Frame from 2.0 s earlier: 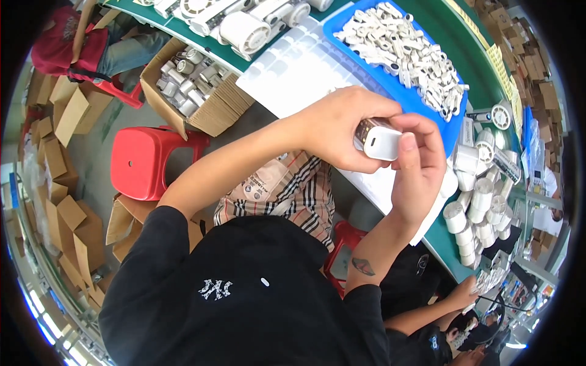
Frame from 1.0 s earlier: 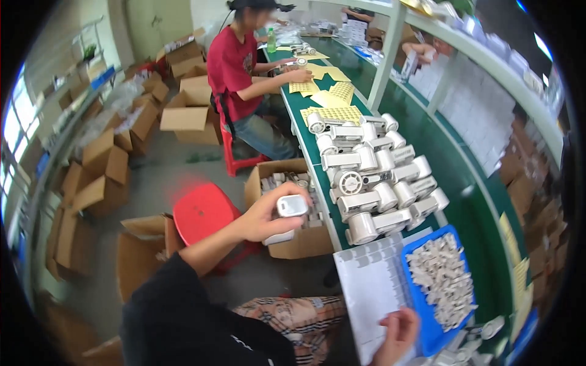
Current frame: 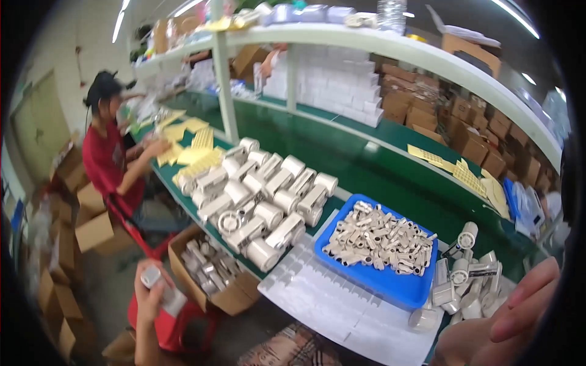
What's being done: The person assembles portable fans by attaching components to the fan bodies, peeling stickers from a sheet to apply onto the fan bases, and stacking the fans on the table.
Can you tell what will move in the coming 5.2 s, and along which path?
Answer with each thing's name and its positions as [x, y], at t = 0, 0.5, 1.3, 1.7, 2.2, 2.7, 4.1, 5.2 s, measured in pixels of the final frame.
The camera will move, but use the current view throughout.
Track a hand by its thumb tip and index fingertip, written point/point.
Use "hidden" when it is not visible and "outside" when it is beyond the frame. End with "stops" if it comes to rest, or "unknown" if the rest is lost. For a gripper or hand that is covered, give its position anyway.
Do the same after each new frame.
white portable fan: [162, 289] [170, 283] [163, 158] [193, 160] [202, 172] [205, 171] [252, 171] [252, 171]
left hand: [163, 283]/[157, 264] [170, 275]/[163, 258] [167, 145]/[153, 143] [192, 162]/[180, 157] [200, 174]/[187, 172] [200, 176]/[192, 170] [367, 342]/[372, 332] [340, 317]/[353, 286]
right hand: [518, 286]/[544, 223] [361, 303]/[359, 288] [394, 344]/[394, 338] [386, 351]/[385, 345] [380, 349]/[380, 345] [381, 345]/[381, 340] [485, 263]/[484, 247] [458, 231]/[465, 211]

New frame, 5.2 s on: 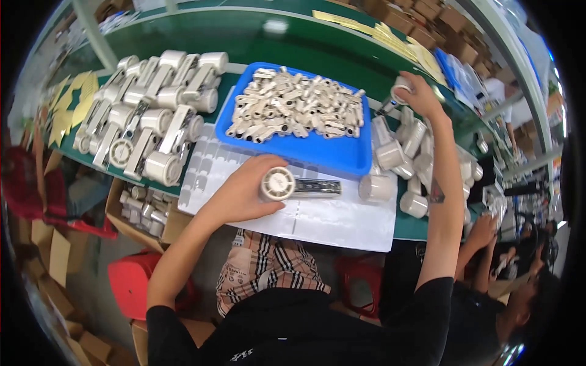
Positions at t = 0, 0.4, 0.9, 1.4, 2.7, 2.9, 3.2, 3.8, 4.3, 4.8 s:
white portable fan: [298, 186] [311, 189] [315, 193] [306, 191] [305, 193] [308, 195] [312, 194] [314, 202] [299, 197] [292, 188]
small white cover with black button: hidden hidden hidden [329, 121] [318, 190] [312, 193] [315, 191] hidden hidden hidden
left hand: [280, 207]/[283, 165] [302, 205]/[305, 175] [304, 202]/[310, 184] [295, 200]/[302, 179] [298, 206]/[310, 175] [296, 202]/[305, 182] [303, 201]/[306, 184] [302, 210]/[307, 195] [296, 207]/[293, 184] [289, 204]/[286, 179]
right hand: [397, 91]/[402, 71] [394, 87]/[401, 72] [398, 85]/[405, 64] [335, 136]/[333, 129] [324, 199]/[322, 184] [318, 199]/[316, 186] [322, 199]/[319, 186] [316, 213]/[314, 188] [297, 212]/[298, 183] [297, 204]/[294, 173]

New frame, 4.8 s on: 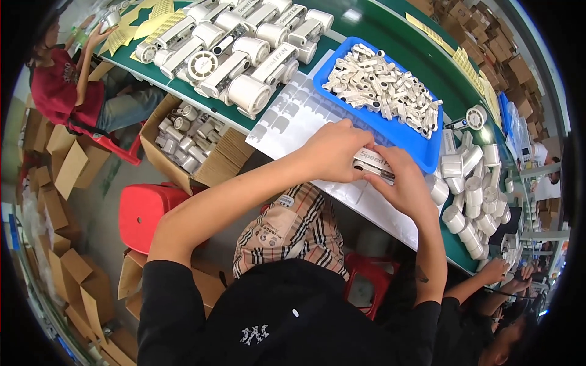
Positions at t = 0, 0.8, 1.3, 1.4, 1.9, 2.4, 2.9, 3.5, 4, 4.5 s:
white portable fan: [369, 162] [362, 120] [373, 158] [371, 159] [368, 153] [356, 141] [214, 180] [235, 186] [324, 209] [373, 178]
gray base sticker: hidden hidden hidden hidden hidden hidden hidden [284, 124] [433, 190] [396, 180]
left hand: [360, 177]/[366, 152] [384, 151]/[369, 121] [356, 160]/[363, 134] [358, 162]/[363, 136] [359, 153]/[364, 129] [364, 155]/[347, 100] [245, 181]/[239, 169] [263, 190]/[259, 176] [353, 239]/[356, 191] [384, 193]/[390, 171]
right hand: [370, 179]/[376, 149] [378, 169]/[394, 115] [378, 181]/[385, 150] [378, 176]/[385, 149] [369, 161]/[373, 140] [372, 160]/[374, 139] [287, 129]/[290, 118] [284, 127]/[292, 119] [436, 188]/[456, 152] [403, 183]/[424, 154]

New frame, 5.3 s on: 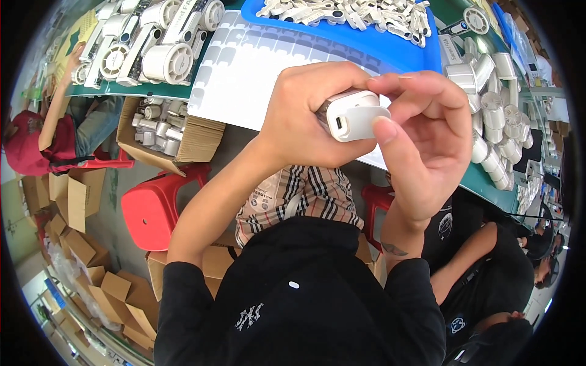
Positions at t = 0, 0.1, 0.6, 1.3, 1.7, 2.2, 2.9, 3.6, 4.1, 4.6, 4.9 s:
white portable fan: [349, 115] [350, 115] [351, 114] [354, 115] [326, 113] hidden [62, 48] [89, 21] stops
white portable fan: [457, 66] [457, 66] [457, 66] [457, 66] [457, 66] [457, 66] [457, 66] [457, 66] [446, 62] [375, 108] [349, 109]
gray base sticker: [368, 122] [367, 121] [369, 120] [360, 117] [329, 106] hidden hidden hidden hidden hidden hidden
left hand: [380, 130]/[374, 99] [378, 130]/[372, 97] [378, 132]/[373, 98] [379, 132]/[372, 99] [343, 133]/[364, 92] unknown
right hand: [379, 124]/[406, 74] [378, 124]/[404, 72] [382, 124]/[408, 74] [372, 122]/[403, 74] [379, 71]/[346, 52] [356, 113]/[353, 97] [357, 123]/[353, 112] [390, 113]/[389, 100] [451, 88]/[447, 57] [384, 141]/[411, 82] [366, 33]/[368, 27]

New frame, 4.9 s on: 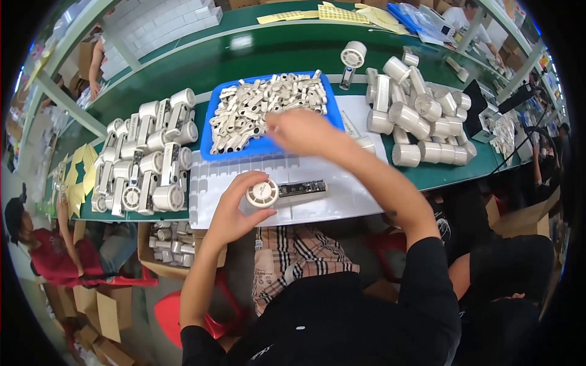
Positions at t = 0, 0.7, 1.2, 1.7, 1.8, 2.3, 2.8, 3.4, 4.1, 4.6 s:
white portable fan: [282, 191] [280, 182] [266, 183] [274, 183] [277, 185] [275, 181] [274, 181] [282, 193] [211, 199] [191, 278]
small white cover with black button: hidden [301, 115] [277, 167] [284, 176] [287, 178] [282, 176] [279, 176] hidden hidden hidden
left hand: [271, 212]/[260, 173] [276, 201]/[269, 166] [281, 189]/[272, 159] [276, 191]/[275, 165] [279, 195]/[278, 171] [276, 188]/[274, 171] [274, 190]/[275, 173] [273, 199]/[269, 186] [215, 195]/[204, 181] [178, 275]/[176, 265]
right hand: [274, 136]/[276, 128] [306, 121]/[300, 114] [280, 166]/[275, 151] [296, 178]/[289, 169] [297, 183]/[289, 173] [292, 181]/[288, 173] [295, 178]/[290, 172] [289, 204]/[278, 180] [290, 164]/[284, 155] [206, 210]/[205, 199]

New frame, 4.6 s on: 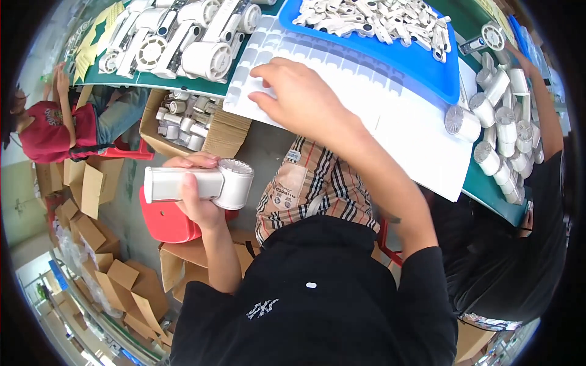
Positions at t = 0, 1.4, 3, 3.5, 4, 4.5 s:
white portable fan: [201, 184] [208, 201] [377, 96] [377, 95] [377, 95] [382, 101]
left hand: [185, 177]/[185, 160] [193, 197]/[187, 171] [404, 114]/[394, 81] [407, 113]/[394, 81] [406, 111]/[393, 79] [387, 118]/[396, 67]
right hand: [258, 96]/[261, 80] [238, 94]/[236, 85] [406, 105]/[426, 77] [404, 104]/[424, 75] [403, 104]/[423, 75] [404, 102]/[399, 78]

